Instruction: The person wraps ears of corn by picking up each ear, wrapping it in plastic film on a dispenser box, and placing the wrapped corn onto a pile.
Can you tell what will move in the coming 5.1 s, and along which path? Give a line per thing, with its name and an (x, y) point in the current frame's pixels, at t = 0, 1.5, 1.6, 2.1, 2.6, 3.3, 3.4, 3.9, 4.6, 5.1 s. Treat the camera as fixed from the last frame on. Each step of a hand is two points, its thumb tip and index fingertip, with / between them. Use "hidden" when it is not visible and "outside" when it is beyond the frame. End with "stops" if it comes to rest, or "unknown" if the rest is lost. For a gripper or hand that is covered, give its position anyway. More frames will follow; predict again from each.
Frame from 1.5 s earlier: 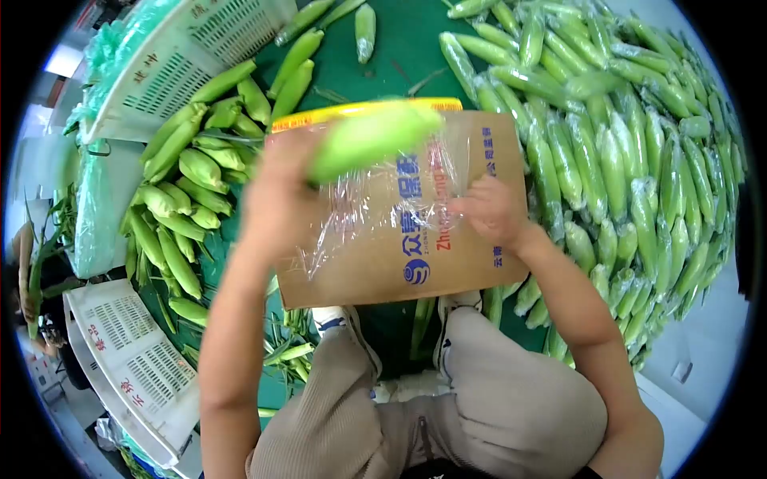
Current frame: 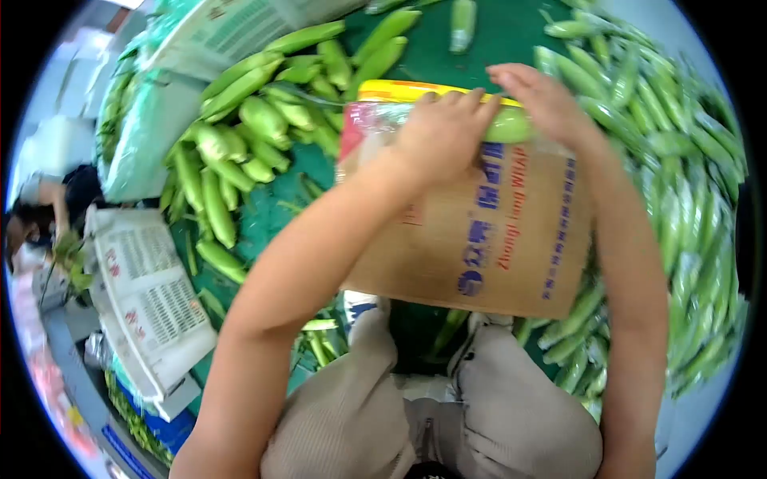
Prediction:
green ear of corn: (210, 141) (206, 138) (203, 142) (497, 96) (489, 134) (456, 214) (451, 245) (482, 134) (432, 377) (408, 380)
clear plastic film: (395, 122) (431, 135) (431, 135) (502, 144) (440, 160) (439, 168) (443, 185) (475, 130) (433, 239) (456, 209)
left hand: (484, 141)/(485, 104) (222, 143)/(203, 141) (217, 146)/(207, 154) (450, 138)/(454, 80) (451, 158)/(475, 109) (354, 221)/(363, 208) (385, 253)/(386, 233) (488, 113)/(479, 81) (411, 398)/(428, 378) (404, 396)/(414, 366)
right hand: (504, 79)/(492, 73) (619, 46)/(621, 34) (578, 113)/(583, 83) (554, 185)/(547, 168) (489, 153)/(506, 115) (494, 249)/(512, 209) (483, 274)/(496, 235) (479, 178)/(493, 115) (454, 248)/(433, 194) (449, 385)/(439, 360)

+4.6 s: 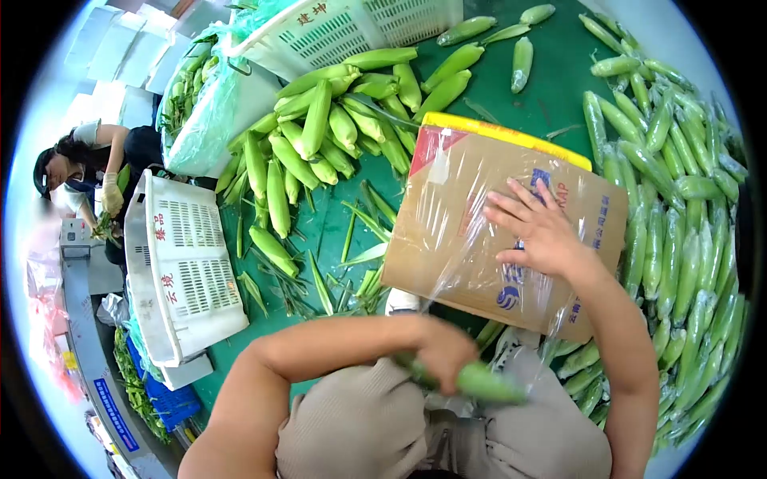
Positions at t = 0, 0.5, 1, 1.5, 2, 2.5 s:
green ear of corn: (461, 377) (435, 383) (443, 228) hidden hidden hidden
green ear of corn: (316, 119) (316, 119) (316, 119) (315, 122) (528, 248) (513, 211)
clear plastic film: (485, 245) (508, 221) (508, 221) (508, 221) (534, 221) (520, 178)
left hand: (439, 395)/(456, 381) (431, 393)/(443, 371) (444, 180)/(424, 123) (332, 145)/(315, 133) (493, 251)/(527, 222) (500, 249)/(497, 172)
right hand: (500, 260)/(488, 211) (472, 394)/(465, 372) (442, 314)/(434, 273) (625, 176)/(623, 162) (565, 296)/(565, 292) (532, 240)/(550, 201)

